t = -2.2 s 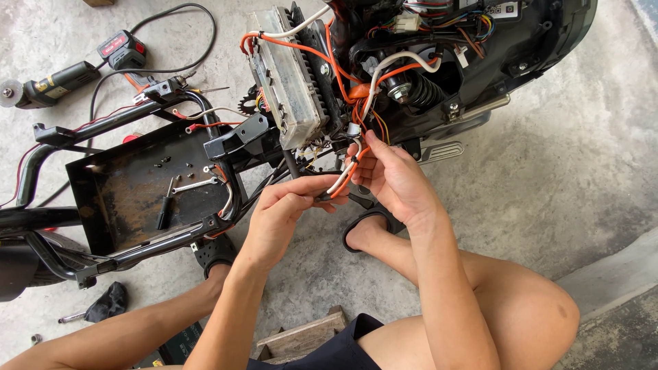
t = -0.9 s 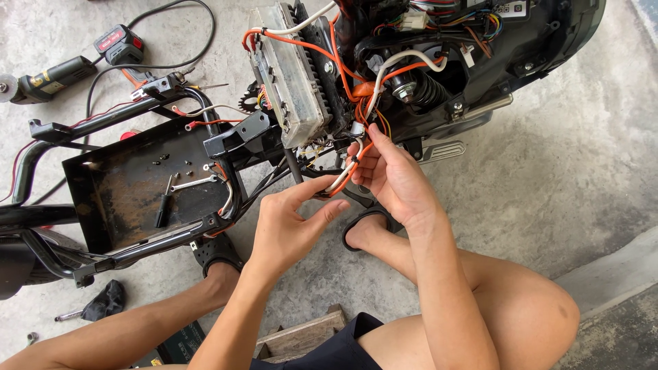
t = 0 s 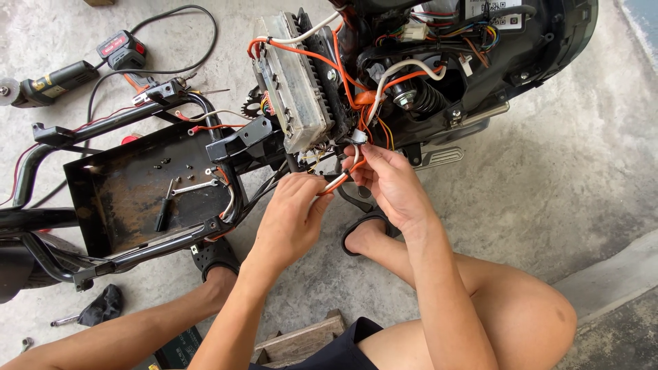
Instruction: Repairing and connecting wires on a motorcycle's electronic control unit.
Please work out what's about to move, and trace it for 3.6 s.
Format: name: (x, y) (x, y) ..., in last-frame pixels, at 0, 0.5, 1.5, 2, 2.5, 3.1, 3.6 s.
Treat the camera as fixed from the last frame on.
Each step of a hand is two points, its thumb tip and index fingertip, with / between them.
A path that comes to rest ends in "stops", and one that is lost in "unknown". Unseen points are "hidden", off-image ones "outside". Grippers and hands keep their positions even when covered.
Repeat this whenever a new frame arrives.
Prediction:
orange and white wire bundle: (344, 175) (363, 163) (352, 147) (348, 144) (351, 142) (345, 141) (351, 141)
left hand: (329, 195)/(325, 185) (357, 176)/(355, 158) (336, 163)/(345, 129) (335, 151)/(325, 124) (344, 147)/(346, 131) (331, 146)/(336, 130) (335, 143)/(334, 123)
right hand: (365, 148)/(349, 152) (378, 148)/(365, 154) (359, 145)/(373, 136) (357, 156)/(361, 127) (349, 150)/(357, 124) (360, 142)/(366, 124) (365, 143)/(369, 118)

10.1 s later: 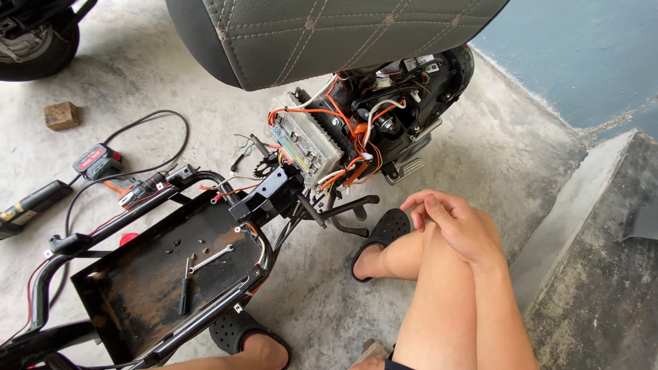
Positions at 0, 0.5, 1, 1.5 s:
wooden-handled paintbrush: hidden hidden outside (397, 81)
right hand: (425, 198)/(405, 211) (416, 220)/(404, 229) (473, 153)/(457, 163) (536, 314)/(533, 322)

